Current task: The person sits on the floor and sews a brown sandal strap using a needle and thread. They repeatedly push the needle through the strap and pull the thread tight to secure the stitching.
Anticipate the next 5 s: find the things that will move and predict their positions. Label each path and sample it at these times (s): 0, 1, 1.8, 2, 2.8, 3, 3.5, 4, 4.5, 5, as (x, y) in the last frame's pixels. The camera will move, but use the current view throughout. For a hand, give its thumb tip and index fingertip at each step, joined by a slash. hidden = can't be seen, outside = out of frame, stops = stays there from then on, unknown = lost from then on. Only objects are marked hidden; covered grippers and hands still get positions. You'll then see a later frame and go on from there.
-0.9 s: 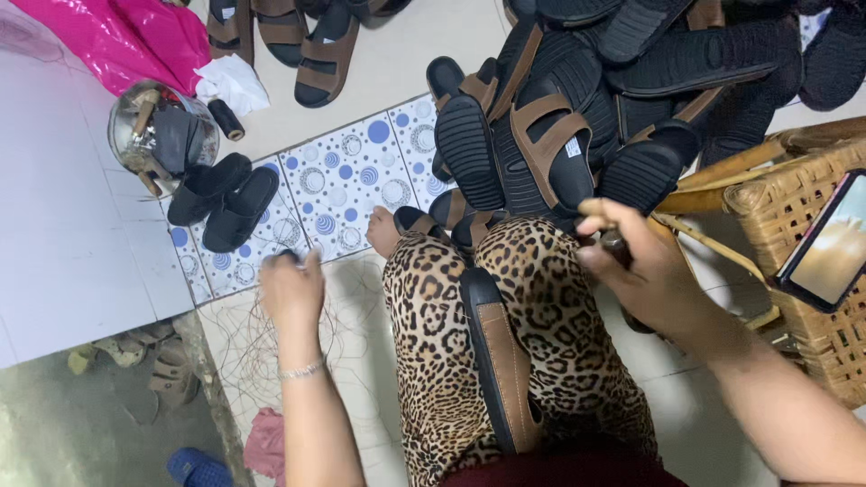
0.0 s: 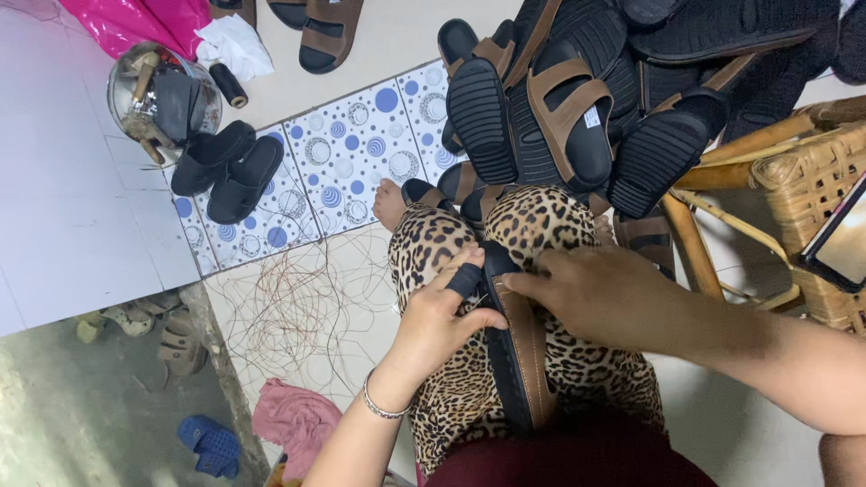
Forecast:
sewing awl with wooden handle: (541, 276) (626, 254) (533, 294) (539, 293) (563, 288) (569, 287) (550, 299) (547, 293) (520, 291) (535, 303)
thin brown sewing thread: hidden (483, 282) (514, 291) (515, 290) (520, 283) (521, 281) hidden hidden hidden (489, 313)
left hand: (509, 322)/(486, 252) (486, 307)/(438, 260) (526, 325)/(477, 287) (538, 339)/(499, 326) (350, 177)/(375, 169) (330, 195)/(342, 210) (496, 332)/(477, 260) (503, 320)/(488, 257) (507, 314)/(491, 255) (475, 329)/(479, 327)
right hand: (550, 287)/(510, 282) (593, 274)/(563, 236) (525, 299)/(541, 295) (588, 243)/(600, 243) (525, 322)/(531, 345) (549, 279)/(555, 284) (550, 306)/(540, 274) (556, 304)/(523, 293) (524, 297)/(519, 286) (537, 317)/(530, 291)

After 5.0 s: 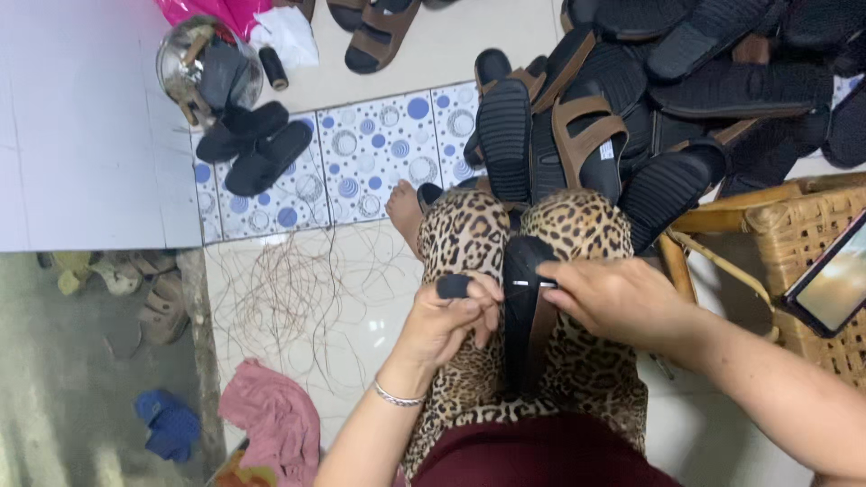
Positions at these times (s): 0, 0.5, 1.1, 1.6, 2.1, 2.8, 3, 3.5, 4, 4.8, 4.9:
sewing awl with wooden handle: (545, 284) (637, 276) (599, 288) (594, 299) (588, 310) (574, 293) (570, 289) (559, 291) (523, 282) (577, 287) (639, 285)
thin brown sewing thread: (501, 289) (533, 285) (536, 298) (535, 279) (541, 287) hidden hidden hidden hidden (511, 286) (519, 287)
left hand: (485, 303)/(489, 302) (473, 294)/(464, 277) (542, 344)/(521, 353) (487, 288)/(488, 282) (464, 191)/(473, 172) (372, 197)/(347, 191) (507, 294)/(485, 227) (521, 307)/(510, 232) (515, 305)/(513, 235) (493, 295)/(493, 276) (478, 287)/(472, 267)
right hand: (546, 296)/(541, 273) (638, 304)/(608, 254) (565, 290)/(567, 295) (677, 197)/(673, 194) (561, 297)/(552, 295) (632, 251)/(630, 217) (570, 304)/(544, 279) (562, 302)/(543, 288) (527, 293)/(531, 284) (591, 303)/(558, 280) (632, 309)/(598, 266)

